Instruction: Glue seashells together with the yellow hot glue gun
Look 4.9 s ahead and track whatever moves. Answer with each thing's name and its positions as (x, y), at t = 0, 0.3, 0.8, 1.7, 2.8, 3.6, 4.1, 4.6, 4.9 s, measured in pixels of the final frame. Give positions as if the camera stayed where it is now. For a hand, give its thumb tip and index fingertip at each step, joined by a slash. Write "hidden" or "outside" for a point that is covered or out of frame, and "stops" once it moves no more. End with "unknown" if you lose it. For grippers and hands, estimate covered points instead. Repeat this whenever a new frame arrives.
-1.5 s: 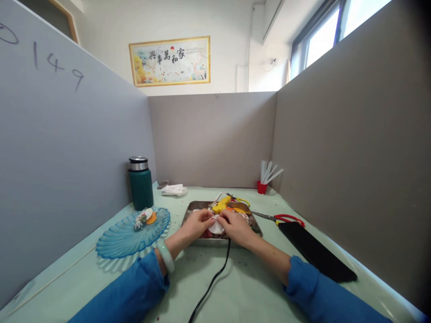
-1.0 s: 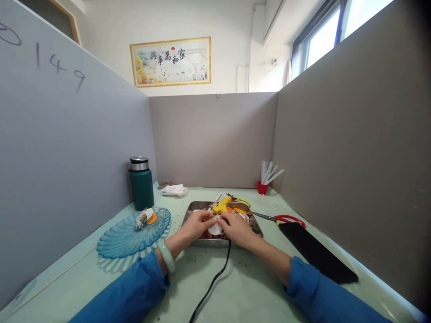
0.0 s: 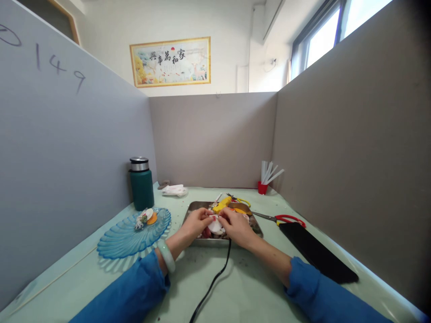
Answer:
right hand: (221, 217)/(220, 220) (220, 217)/(220, 220) (219, 218)/(220, 223) (219, 217)/(222, 225) (218, 223)/(222, 230) stops

